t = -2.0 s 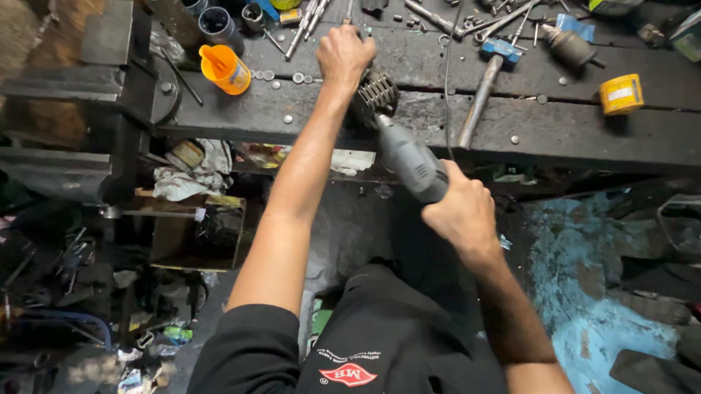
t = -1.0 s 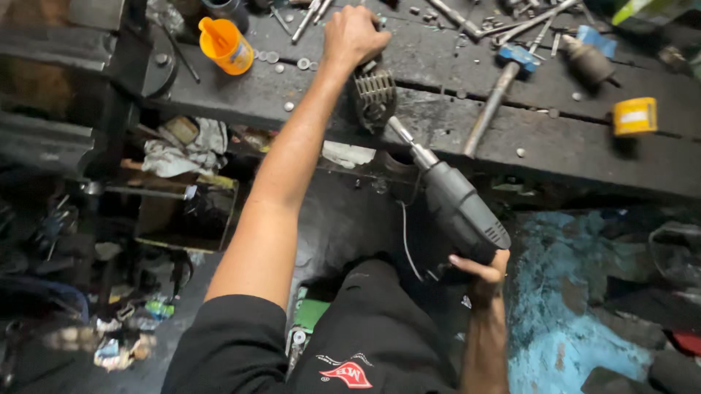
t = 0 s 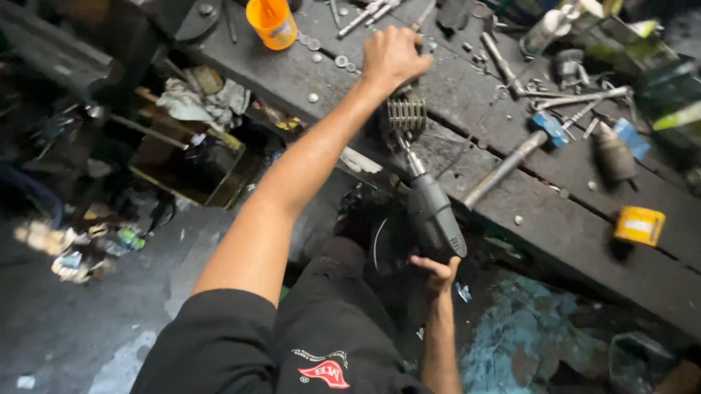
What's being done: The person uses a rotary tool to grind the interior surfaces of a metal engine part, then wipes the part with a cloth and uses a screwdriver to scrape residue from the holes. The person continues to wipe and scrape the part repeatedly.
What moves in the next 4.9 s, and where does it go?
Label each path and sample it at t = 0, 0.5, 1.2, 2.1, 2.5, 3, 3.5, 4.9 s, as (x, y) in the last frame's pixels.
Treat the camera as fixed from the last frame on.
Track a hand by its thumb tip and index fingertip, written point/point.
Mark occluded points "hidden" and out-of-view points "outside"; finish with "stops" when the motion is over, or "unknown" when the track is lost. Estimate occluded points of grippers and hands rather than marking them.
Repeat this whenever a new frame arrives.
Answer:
metal engine cylinder head: (403, 116) (404, 116) (443, 111) (413, 110) (418, 108) (427, 119) (440, 132) (436, 145)
grey corded electric drill: (435, 214) (407, 211) (493, 312) (450, 123) (446, 116) (487, 184) (484, 177) (476, 193)
left hand: (422, 56)/(419, 40) (423, 60)/(417, 44) (460, 54)/(438, 51) (398, 126)/(397, 79) (394, 122)/(396, 82) (394, 141)/(405, 90) (415, 169)/(396, 119) (406, 180)/(398, 122)
right hand: (416, 256)/(420, 242) (383, 240)/(387, 228) (457, 345)/(457, 339) (454, 172)/(474, 127) (459, 164)/(469, 116) (511, 228)/(524, 181) (512, 217)/(511, 165) (480, 235)/(499, 187)

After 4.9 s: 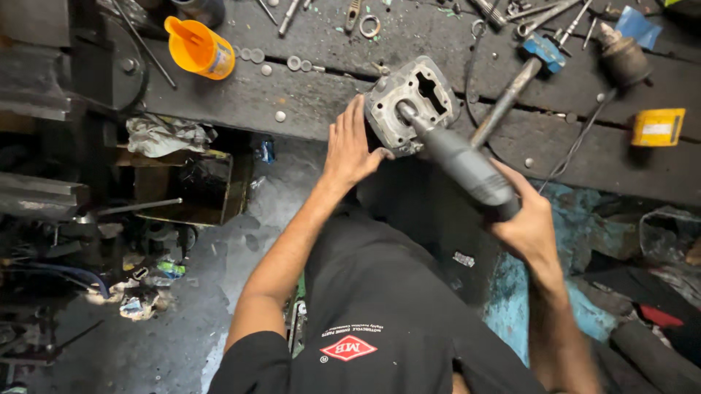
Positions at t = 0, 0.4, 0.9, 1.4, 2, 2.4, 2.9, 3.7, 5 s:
metal engine cylinder head: (410, 107) (427, 106) (435, 88) (434, 73) (416, 88) (432, 99) (443, 79) (448, 114) (449, 125)
grey corded electric drill: (469, 170) (510, 207) (496, 163) (462, 176) (512, 140) (425, 35) (471, 141) (548, 243) (480, 250)
left hand: (389, 154)/(358, 97) (392, 152)/(363, 100) (402, 145)/(393, 85) (399, 144)/(389, 83) (400, 152)/(378, 88) (395, 151)/(373, 93) (403, 148)/(378, 89) (383, 139)/(382, 68) (403, 49)/(376, 32)
right hand: (483, 216)/(492, 157) (501, 260)/(515, 225) (502, 216)/(517, 158) (475, 233)/(489, 171) (559, 190)/(540, 120) (541, 82)/(511, 52) (490, 213)/(473, 125) (513, 289)/(524, 268) (459, 283)/(466, 258)

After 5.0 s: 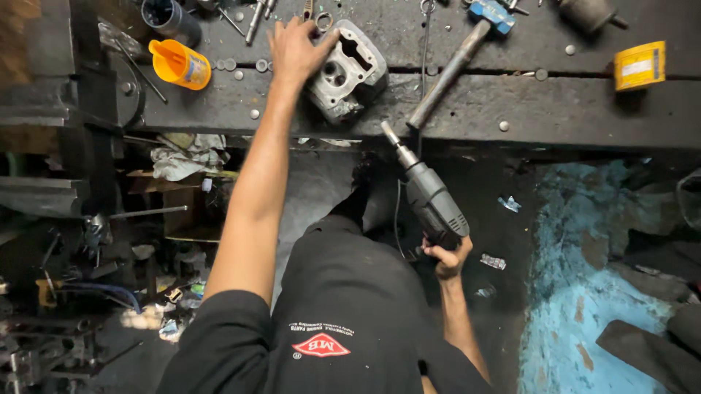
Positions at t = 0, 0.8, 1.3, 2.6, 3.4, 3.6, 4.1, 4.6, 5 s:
metal engine cylinder head: (345, 72) (312, 82) (312, 82) (367, 17) (347, 41) (337, 30) (315, 63) (326, 60) (324, 50)
grey corded electric drill: (435, 205) (343, 101) (335, 97) (509, 66) (498, 66) stops
left hand: (338, 37)/(317, 29) (295, 131)/(288, 119) (299, 157)/(294, 149) (346, 78)/(337, 63) (365, 131)/(330, 77) (346, 122)/(322, 73) (300, 115)/(342, 119) (302, 113)/(345, 125) (302, 107)/(339, 131)
right hand: (432, 249)/(437, 224) (377, 138)/(351, 104) (365, 141)/(341, 100) (513, 112)/(515, 63) (418, 110)/(423, 88) (442, 103)/(453, 81) (369, 125)/(381, 74) (390, 110)/(409, 74) (395, 115)/(411, 85)

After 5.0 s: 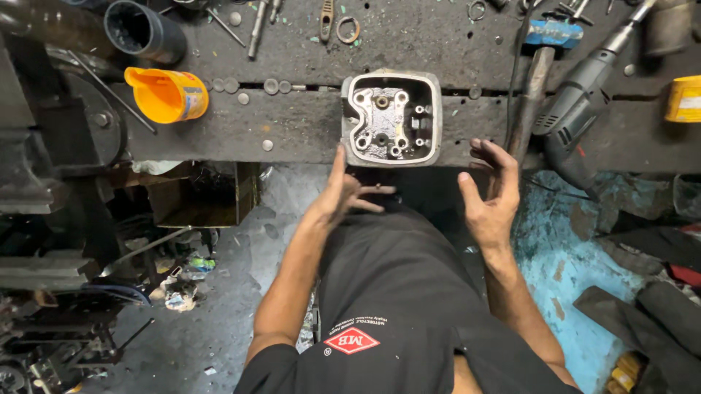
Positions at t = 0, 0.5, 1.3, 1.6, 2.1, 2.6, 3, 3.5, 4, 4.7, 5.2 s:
metal engine cylinder head: (391, 118) (404, 122) (401, 128) (388, 119) (386, 115) (391, 110) (388, 111) (387, 117) (401, 105) (427, 79) (404, 87)
grey corded electric drill: (574, 105) (574, 105) (674, 209) (542, 214) (533, 184) (526, 161) (529, 162) (556, 172) (625, 203) (573, 212) (529, 186)
left hand: (340, 148)/(374, 157) (362, 146)/(361, 126) (378, 60)/(384, 34) (348, 101)/(344, 78) (346, 101)/(348, 82) (343, 105)/(355, 90) (356, 112)/(352, 95) (344, 98)/(341, 81) (403, 72)/(424, 45) (398, 37)/(390, 21) (377, 48)/(376, 25)
right hand: (461, 175)/(486, 144) (541, 132)/(619, 110) (639, 277)/(637, 249) (558, 271)/(558, 234) (573, 242)/(578, 183) (577, 227)/(559, 149) (586, 220)/(556, 146) (593, 228)/(579, 185) (624, 261)/(619, 221) (583, 264)/(579, 220) (555, 238)/(556, 183)

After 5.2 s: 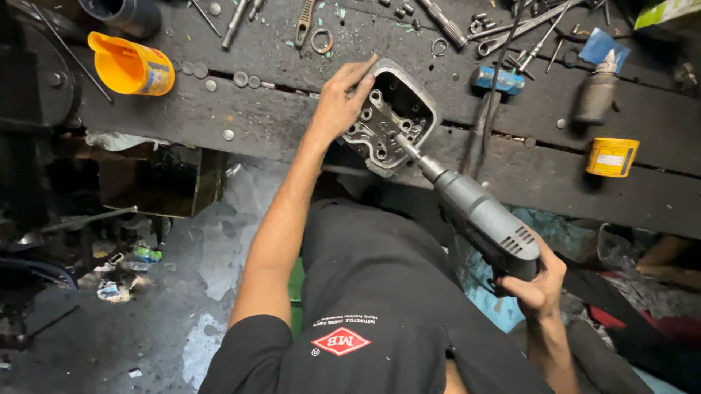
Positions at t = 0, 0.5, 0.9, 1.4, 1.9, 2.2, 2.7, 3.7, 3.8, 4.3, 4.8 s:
metal engine cylinder head: (390, 117) (397, 118) (401, 120) (399, 119) (391, 118) (389, 120) (395, 117) (367, 122) (361, 120) stops
grey corded electric drill: (489, 225) (488, 218) (493, 216) (485, 216) (542, 245) (524, 214) (548, 141) (569, 126) stops
left hand: (371, 78)/(373, 57) (373, 82)/(379, 60) (374, 82)/(385, 61) (372, 78)/(384, 60) (366, 76)/(376, 60) (368, 77)/(376, 63) (375, 73)/(382, 58) (322, 144)/(313, 131) (322, 151)/(314, 138) (309, 209)/(300, 199) (276, 176)/(273, 166)
right hand: (505, 277)/(511, 227) (506, 267)/(512, 208) (516, 263)/(511, 195) (516, 262)/(502, 190) (534, 304)/(536, 259) (524, 263)/(552, 228) (538, 199)/(566, 151) (518, 212)/(537, 194) (503, 213)/(518, 194) (455, 204)/(448, 182) (398, 175)/(393, 168)

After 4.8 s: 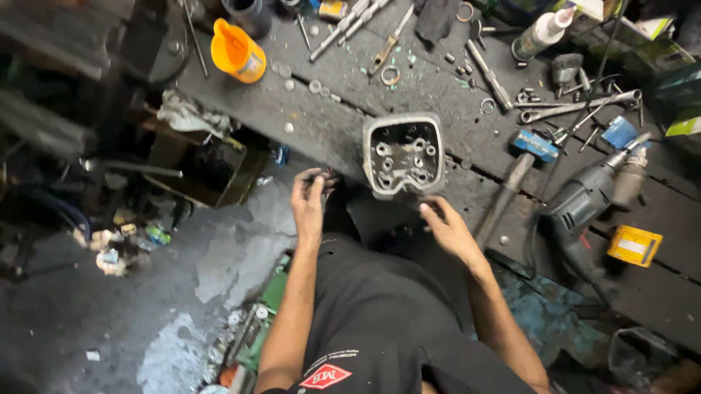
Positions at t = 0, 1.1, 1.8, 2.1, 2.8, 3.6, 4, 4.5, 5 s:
metal engine cylinder head: (403, 155) (406, 167) (408, 159) (408, 159) (408, 159) (400, 188) stops
dark grey cloth: (435, 20) (435, 20) (459, 3) (482, 59) (441, 173) (429, 158) (445, 202) (431, 159) (436, 157)
left hand: (320, 180)/(320, 172) (405, 107)/(417, 76) (465, 13)/(465, 3) (503, 14)/(502, 5) (474, 133)/(480, 121) (420, 107)/(423, 103) stops
right hand: (424, 210)/(420, 205) (422, 171)/(447, 166) (494, 170)/(499, 158) (529, 150)/(538, 130) (454, 175)/(457, 151) (430, 153)/(436, 152) (437, 176)/(439, 178) (425, 162)/(430, 138) (431, 160)/(435, 134)

